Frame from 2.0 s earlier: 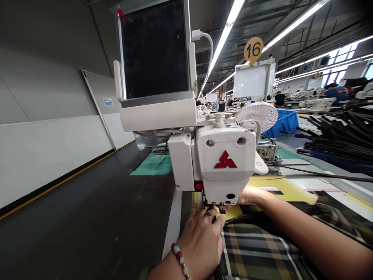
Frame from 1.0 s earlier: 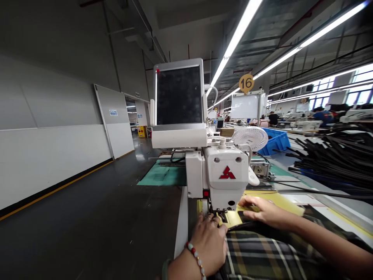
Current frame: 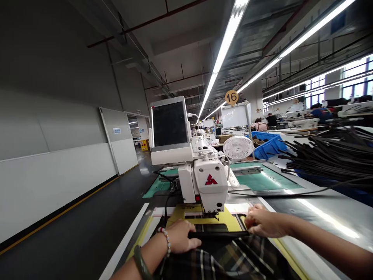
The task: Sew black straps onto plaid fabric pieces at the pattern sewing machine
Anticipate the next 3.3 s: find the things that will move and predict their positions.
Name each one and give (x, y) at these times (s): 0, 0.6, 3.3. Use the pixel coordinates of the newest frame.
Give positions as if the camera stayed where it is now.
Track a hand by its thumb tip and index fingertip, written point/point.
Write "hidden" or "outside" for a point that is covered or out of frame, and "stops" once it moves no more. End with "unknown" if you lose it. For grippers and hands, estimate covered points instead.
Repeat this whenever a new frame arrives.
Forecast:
plaid fabric piece: (227, 257) (212, 254) (272, 269)
left hand: (199, 242)/(194, 237) (202, 241)/(203, 237) (273, 254)/(267, 249)
right hand: (251, 231)/(257, 239) (236, 229)/(222, 219) outside

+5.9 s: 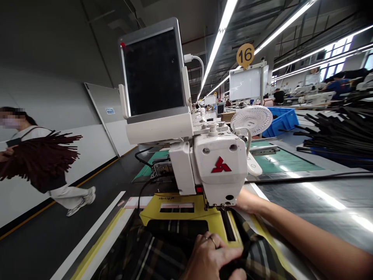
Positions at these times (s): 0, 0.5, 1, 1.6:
plaid fabric piece: (186, 253) (181, 256) (188, 263) (185, 253)
left hand: (238, 271)/(243, 251) (226, 250)/(232, 228) (228, 246)/(235, 239) (223, 246)/(233, 238)
right hand: (221, 202)/(217, 200) (222, 207)/(219, 201) (225, 211)/(226, 202) (256, 268)/(255, 276)

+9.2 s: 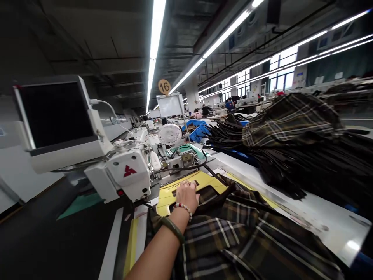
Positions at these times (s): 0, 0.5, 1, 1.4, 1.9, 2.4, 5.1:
plaid fabric piece: (239, 237) (217, 234) (205, 242) (201, 235) (201, 241) (169, 279) hidden
long black strap: hidden hidden hidden hidden hidden (195, 250) (104, 233)
thread snips: hidden hidden hidden (225, 164) (218, 179) hidden hidden
left hand: (199, 196)/(197, 187) (196, 197)/(193, 201) (191, 202)/(189, 209) (181, 205)/(184, 208) (196, 215)/(193, 214) outside/(153, 276) unknown

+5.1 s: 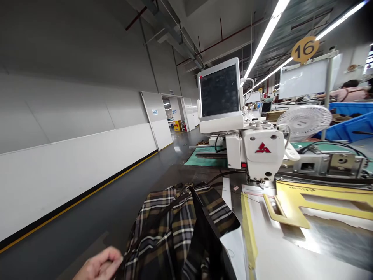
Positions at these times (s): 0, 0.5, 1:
long black strap: (213, 181) (239, 173) (233, 177)

